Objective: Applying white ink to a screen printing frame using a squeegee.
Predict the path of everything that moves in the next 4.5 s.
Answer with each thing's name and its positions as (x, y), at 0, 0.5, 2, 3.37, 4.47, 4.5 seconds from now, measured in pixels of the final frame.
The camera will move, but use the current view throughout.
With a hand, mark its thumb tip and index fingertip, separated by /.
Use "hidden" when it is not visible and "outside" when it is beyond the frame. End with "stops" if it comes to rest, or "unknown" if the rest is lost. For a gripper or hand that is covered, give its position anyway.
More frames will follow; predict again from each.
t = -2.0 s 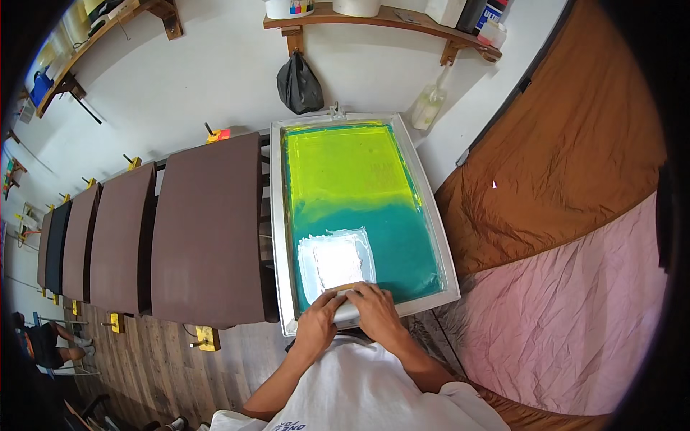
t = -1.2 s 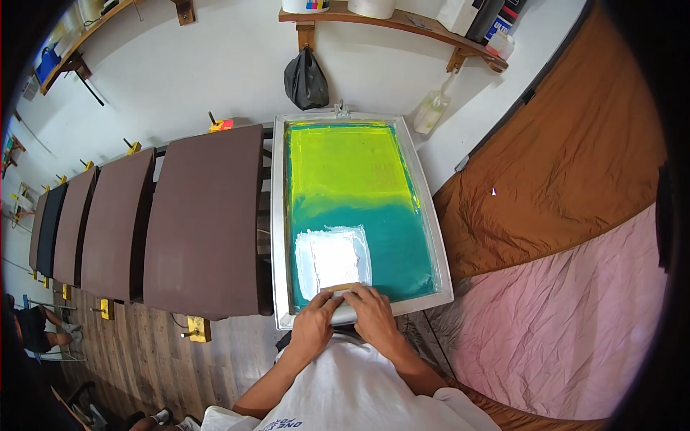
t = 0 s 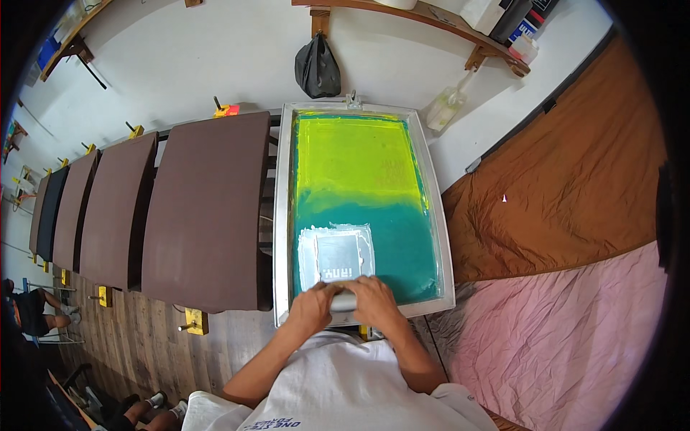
squeegee with metal handle: (343, 297) (339, 265) (342, 287) (351, 298) stops
left hand: (325, 306)/(339, 290) (321, 271)/(337, 255) (322, 295)/(337, 279) (338, 314)/(344, 293) stops
right hand: (360, 304)/(346, 286) (357, 267)/(345, 254) (359, 293)/(347, 278) (390, 322)/(381, 328) stops

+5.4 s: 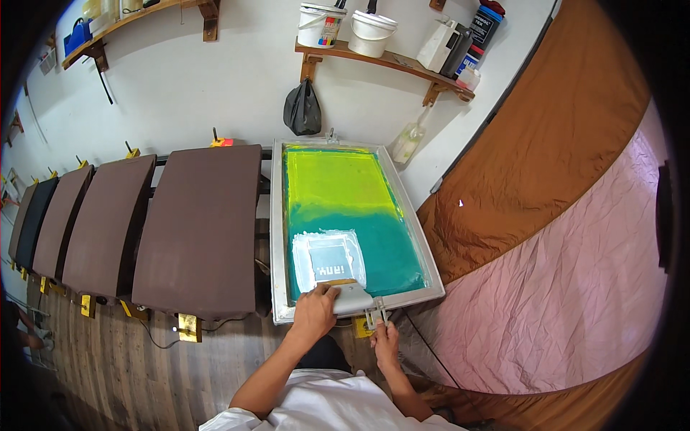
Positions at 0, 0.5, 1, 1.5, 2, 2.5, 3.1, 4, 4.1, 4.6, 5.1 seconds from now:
squeegee with metal handle: (344, 295) (344, 295) (345, 294) (344, 294) (340, 297) (333, 297) (305, 241) (333, 243) (334, 246) (337, 282) (327, 286)
left hand: (329, 311)/(337, 289) (328, 312)/(336, 289) (328, 312)/(337, 289) (329, 311)/(336, 289) (327, 309)/(333, 291) (320, 301)/(330, 288) (297, 250)/(304, 239) (323, 252)/(326, 243) (321, 252)/(327, 246) (325, 290)/(327, 282) (308, 301)/(326, 279)
right hand: (379, 319)/(376, 331) (378, 320)/(376, 329) (379, 319)/(376, 330) (379, 319)/(376, 331) (378, 324)/(371, 335) (350, 306)/(340, 286) (322, 247)/(317, 242) (350, 251)/(342, 244) (349, 252)/(341, 245) (352, 286)/(344, 281) (340, 294)/(336, 285)

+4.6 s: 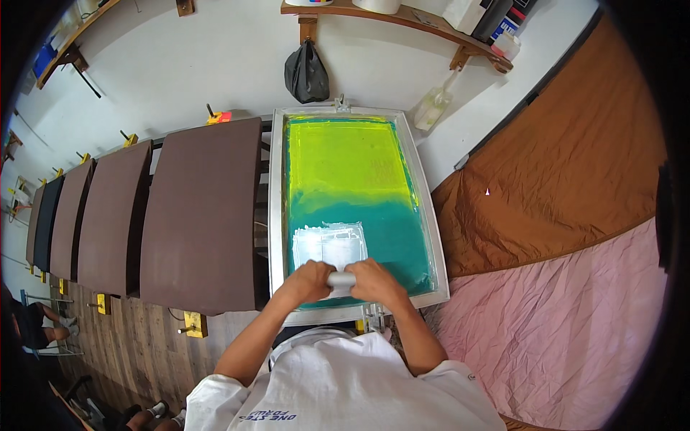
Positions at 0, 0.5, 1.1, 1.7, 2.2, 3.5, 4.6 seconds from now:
squeegee with metal handle: (341, 280) (330, 285) (331, 286) (329, 270) (332, 261) (334, 301) (327, 258)
left hand: (328, 288)/(331, 279) (309, 300)/(329, 278) (316, 306)/(332, 285) (312, 274)/(326, 260) (316, 267)/(327, 253) (319, 307)/(330, 293) (311, 264)/(323, 249)
right hand: (357, 286)/(349, 279) (343, 295)/(339, 284) (350, 302)/(339, 287) (347, 271)/(337, 261) (349, 261)/(341, 254) (351, 304)/(339, 290) (344, 262)/(334, 249)

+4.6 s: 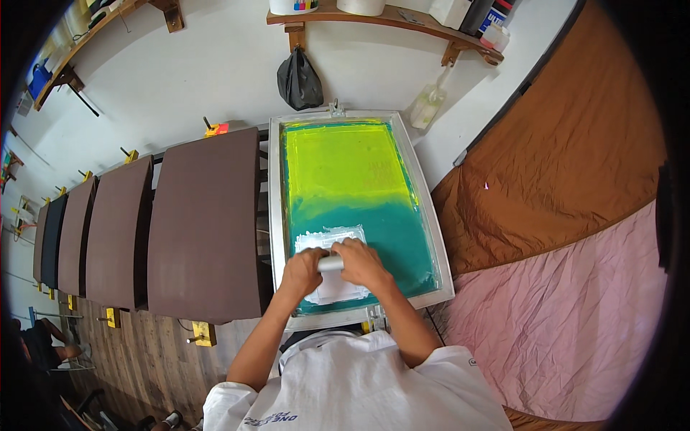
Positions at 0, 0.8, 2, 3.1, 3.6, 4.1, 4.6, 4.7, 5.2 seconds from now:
squeegee with metal handle: (330, 263) (332, 281) (336, 310) (338, 264) (347, 291) (346, 291) (337, 268) (339, 282) (334, 245)
left hand: (314, 269)/(326, 254) (315, 295)/(329, 273) (322, 321)/(334, 299) (322, 270)/(332, 260) (331, 299)/(338, 287) (330, 297)/(338, 284) (322, 274)/(330, 262) (325, 292)/(335, 276) (318, 255)/(324, 245)
right hand: (347, 266)/(336, 253) (346, 287)/(336, 274) (353, 310)/(341, 299) (353, 267)/(344, 258) (362, 294)/(349, 283) (360, 295)/(348, 280) (352, 270)/(341, 258) (355, 290)/(343, 274) (347, 251)/(338, 242)

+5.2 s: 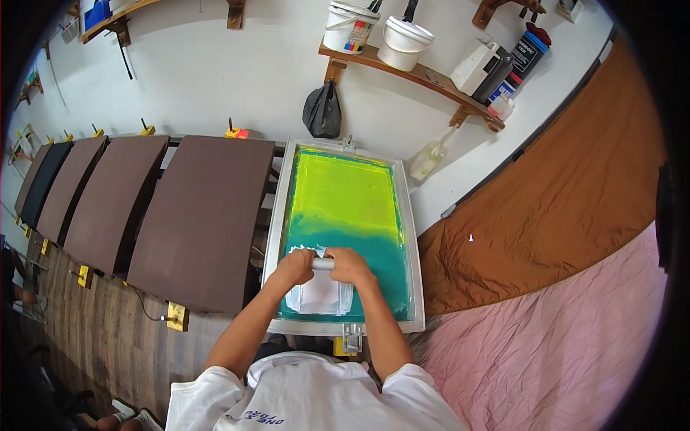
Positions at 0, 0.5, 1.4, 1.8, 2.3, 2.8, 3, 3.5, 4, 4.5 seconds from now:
squeegee with metal handle: (322, 263) (322, 282) (320, 268) (320, 303) (314, 305) (313, 257) (313, 256) (320, 285) (321, 308) (326, 310)
left hand: (306, 269)/(313, 261) (307, 286)/(315, 278) (305, 273)/(313, 264) (305, 309)/(314, 299) (298, 311)/(314, 298) (300, 259)/(310, 251) (298, 261)/(307, 257) (303, 288)/(316, 277) (304, 312)/(317, 302) (307, 315)/(318, 305)
right hand: (334, 270)/(327, 260) (334, 289)/(327, 276) (332, 280)/(326, 268) (336, 310)/(327, 300) (327, 313)/(320, 297) (327, 264)/(320, 255) (327, 268)/(321, 259) (333, 291)/(324, 276) (336, 315)/(325, 299) (355, 329)/(370, 312)

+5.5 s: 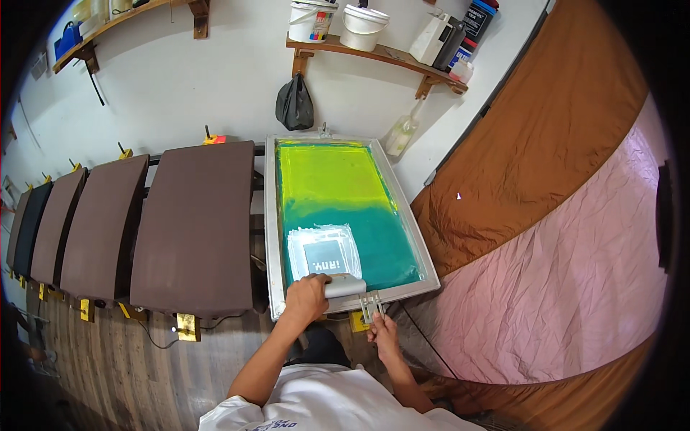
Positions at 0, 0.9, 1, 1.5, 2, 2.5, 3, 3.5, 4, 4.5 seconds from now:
squeegee with metal handle: (337, 286) (338, 285) (338, 284) (338, 284) (336, 285) (333, 288) (328, 293) (323, 264) (323, 261) (318, 269)
left hand: (320, 297)/(327, 280) (320, 294)/(327, 279) (319, 294)/(326, 279) (320, 294)/(326, 279) (319, 295)/(325, 281) (316, 297)/(324, 282) (313, 299)/(323, 284) (311, 269)/(322, 256) (308, 270)/(320, 255) (303, 277)/(314, 263)
right hand: (375, 312)/(372, 323) (376, 311)/(374, 324) (376, 311)/(373, 323) (376, 311)/(372, 322) (374, 310)/(371, 322) (376, 313)/(368, 326) (340, 298)/(334, 278) (338, 265)/(330, 256) (340, 261)/(331, 253) (334, 270)/(325, 261)

